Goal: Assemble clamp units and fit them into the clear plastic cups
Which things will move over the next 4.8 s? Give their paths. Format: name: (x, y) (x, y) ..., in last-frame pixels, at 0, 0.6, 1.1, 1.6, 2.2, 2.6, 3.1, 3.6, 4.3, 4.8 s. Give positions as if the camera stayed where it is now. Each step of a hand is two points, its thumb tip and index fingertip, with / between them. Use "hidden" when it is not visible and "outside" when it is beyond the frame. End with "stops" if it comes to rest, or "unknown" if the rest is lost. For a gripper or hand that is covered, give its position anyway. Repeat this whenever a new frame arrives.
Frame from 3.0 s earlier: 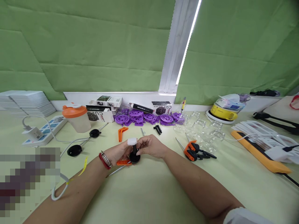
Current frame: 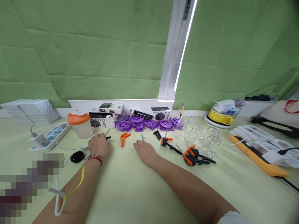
black disc with metal rod: (104, 139) (108, 139) (119, 138) (130, 145) (132, 145) (132, 146) (131, 143) (140, 151) (128, 142) (126, 141)
orange L-shaped lever: (125, 138) (126, 136) (127, 137) (150, 128) (151, 132) (153, 133) (151, 137) (145, 147) (132, 137) (130, 136)
left hand: (106, 140)/(105, 138) (111, 141)/(109, 137) (121, 141)/(123, 134) (131, 149)/(135, 137) (133, 149)/(136, 140) (135, 152)/(136, 138) (135, 149)/(134, 139) (138, 147)/(142, 143) (125, 137)/(131, 136) (123, 136)/(128, 134)
right hand: (141, 150)/(134, 146) (126, 152)/(124, 148) (134, 145)/(132, 143) (156, 137)/(155, 134) (157, 143)/(155, 141) (158, 143)/(156, 142) (157, 144)/(155, 143) (151, 153)/(150, 150) (146, 141)/(145, 139) (147, 141)/(145, 141)

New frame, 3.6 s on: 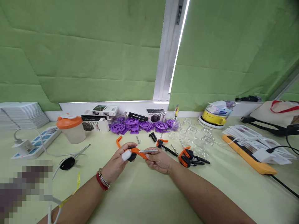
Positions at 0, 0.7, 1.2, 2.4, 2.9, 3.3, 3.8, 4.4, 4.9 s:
black disc with metal rod: (132, 156) (122, 147) (120, 146) (131, 156) (135, 160) (132, 158) (128, 153) (125, 156) (125, 154)
orange L-shaped lever: (138, 151) (126, 141) (124, 140) (137, 150) (139, 156) (131, 154) (131, 147) (129, 148) (129, 148)
small metal spring: (139, 141) (139, 141) (139, 141) (137, 145) (134, 148) (135, 146) (135, 143) (131, 144) (129, 143)
left hand: (132, 151)/(137, 146) (119, 140)/(125, 139) (117, 140)/(122, 138) (131, 147)/(137, 146) (135, 150)/(139, 153) (131, 147)/(134, 151) (130, 146)/(132, 146) (130, 150)/(130, 145) (131, 152)/(131, 145)
right hand: (146, 156)/(145, 154) (141, 144)/(141, 142) (142, 144)/(141, 143) (141, 146)/(137, 147) (134, 145)/(131, 142) (133, 150)/(129, 151) (147, 138)/(145, 140) (154, 140)/(152, 140) (151, 141)/(149, 139)

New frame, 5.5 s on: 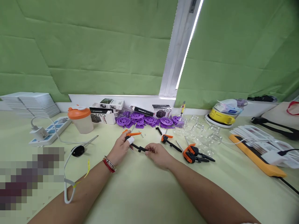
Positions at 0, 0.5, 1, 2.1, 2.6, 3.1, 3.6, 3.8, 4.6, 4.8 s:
black disc with metal rod: (129, 141) (132, 143) (132, 143) (133, 140) (135, 137) (139, 137) (139, 140) (138, 142) (134, 155) (134, 155)
orange L-shaped lever: (133, 134) (135, 136) (135, 136) (137, 135) (133, 135) hidden hidden hidden (124, 161) (124, 161)
small metal spring: (132, 131) (134, 132) (134, 132) (136, 130) hidden hidden hidden hidden (119, 167) (119, 166)
black plastic handle: (143, 149) (143, 151) (143, 151) (142, 150) (144, 153) (144, 155) (144, 157) (143, 157) (135, 148) (134, 148)
left hand: (134, 138)/(133, 131) (138, 148)/(135, 131) (139, 148)/(135, 134) (137, 142)/(134, 135) (146, 160)/(137, 130) (146, 164)/(138, 130) (148, 162)/(142, 133) (148, 163)/(141, 134) (138, 144)/(141, 145) (137, 142)/(140, 145)
right hand: (146, 153)/(144, 153) (146, 155)/(144, 155) (147, 155)/(144, 156) (142, 154)/(142, 156) (143, 152)/(141, 156) (142, 152)/(142, 160) (142, 152)/(140, 159) (143, 151)/(139, 159) (147, 135)/(146, 136) (147, 136)/(146, 137)

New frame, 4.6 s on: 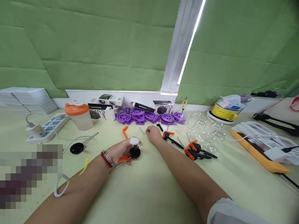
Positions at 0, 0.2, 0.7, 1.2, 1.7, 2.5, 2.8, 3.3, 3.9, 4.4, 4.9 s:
small metal pin: hidden hidden (146, 131) (137, 140) (137, 141) hidden hidden hidden hidden (136, 146) (137, 146)
right hand: (147, 132)/(146, 133) (148, 133)/(147, 134) (149, 133)/(145, 132) (139, 142)/(138, 141) (138, 143)/(137, 143) (137, 153)/(137, 148) (137, 153)/(138, 147) (137, 155)/(138, 146) (137, 155)/(137, 145) (136, 152)/(139, 145) (136, 152)/(138, 146)

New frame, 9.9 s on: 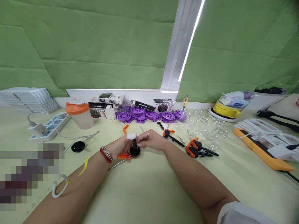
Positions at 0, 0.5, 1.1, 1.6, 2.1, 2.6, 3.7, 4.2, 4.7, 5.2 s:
black disc with metal rod: (135, 151) (135, 152) (135, 151) (135, 151) (135, 151) (135, 151) (135, 151) (135, 148) (134, 128) (155, 148)
orange L-shaped lever: (124, 157) (124, 157) (124, 156) (124, 157) (123, 156) (123, 156) (123, 157) (124, 155) (132, 123) (154, 144)
small metal spring: (119, 163) (119, 162) (119, 163) (119, 162) (119, 163) (119, 162) (119, 163) (121, 163) (141, 148) (153, 139)
black plastic handle: (135, 143) (134, 143) (134, 143) (134, 143) (134, 142) (134, 142) (134, 143) (133, 138) (143, 143) (164, 153)
small metal pin: (137, 144) (137, 145) (137, 145) (137, 145) (137, 146) (137, 145) (137, 144) (136, 137) hidden hidden
left hand: (138, 136)/(137, 143) (137, 136)/(139, 144) (137, 135)/(139, 144) (138, 136)/(141, 144) (137, 135)/(141, 145) (137, 134)/(140, 145) (137, 134)/(141, 147) (134, 129)/(141, 143) (147, 150)/(139, 122) (118, 128)/(119, 131)
right hand: (138, 147)/(136, 145) (139, 147)/(136, 145) (140, 145)/(136, 144) (139, 147)/(136, 144) (140, 147)/(136, 143) (139, 147)/(137, 144) (139, 145)/(136, 146) (137, 136)/(137, 139) (138, 139)/(140, 141) (168, 156)/(168, 156)

